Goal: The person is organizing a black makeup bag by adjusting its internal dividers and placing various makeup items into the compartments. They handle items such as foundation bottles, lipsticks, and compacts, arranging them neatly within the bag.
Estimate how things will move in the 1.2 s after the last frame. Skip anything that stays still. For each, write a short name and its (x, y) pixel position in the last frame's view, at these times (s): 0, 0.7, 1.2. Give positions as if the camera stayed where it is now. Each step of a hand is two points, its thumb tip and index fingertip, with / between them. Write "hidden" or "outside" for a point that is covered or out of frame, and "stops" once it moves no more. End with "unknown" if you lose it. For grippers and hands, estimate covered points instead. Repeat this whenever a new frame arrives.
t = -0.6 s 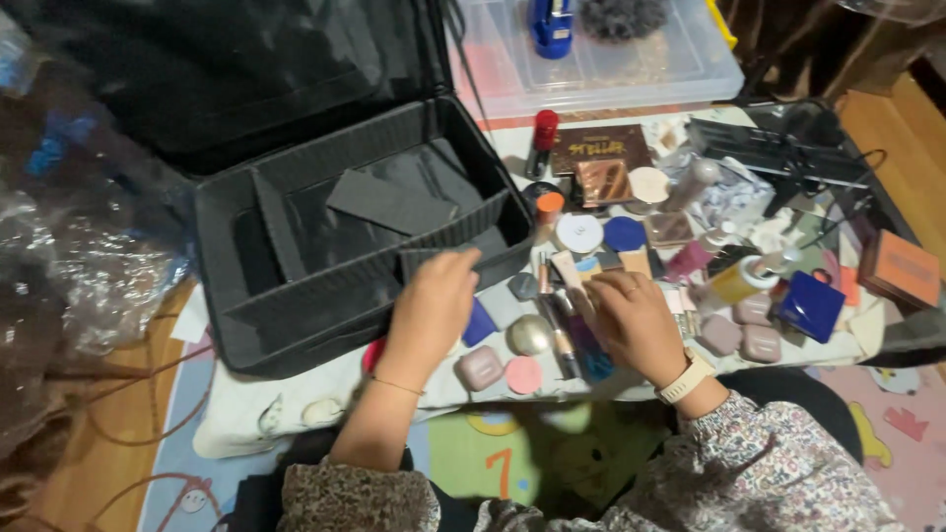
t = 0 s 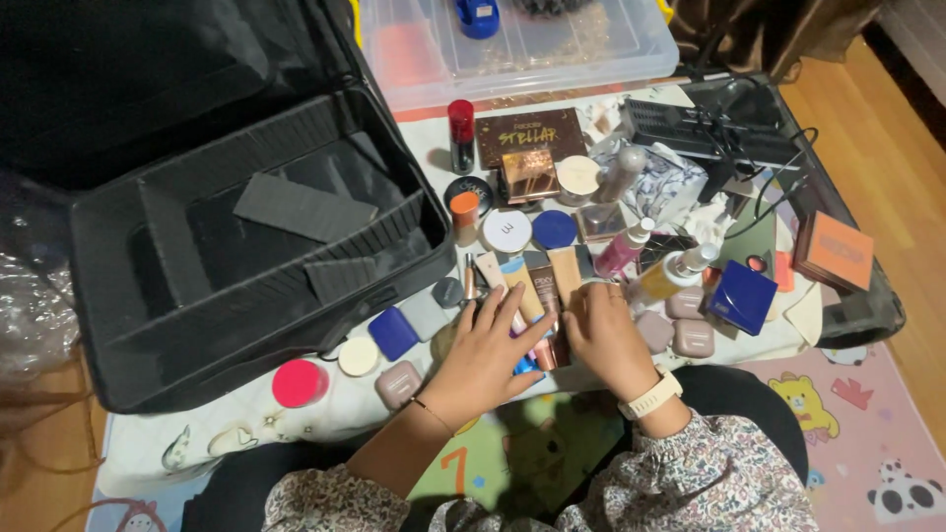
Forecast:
left hand: (536, 373)/(553, 313) (542, 353)/(533, 303) (561, 379)/(570, 310)
right hand: (568, 319)/(581, 296) (567, 325)/(583, 297) (557, 318)/(561, 292)

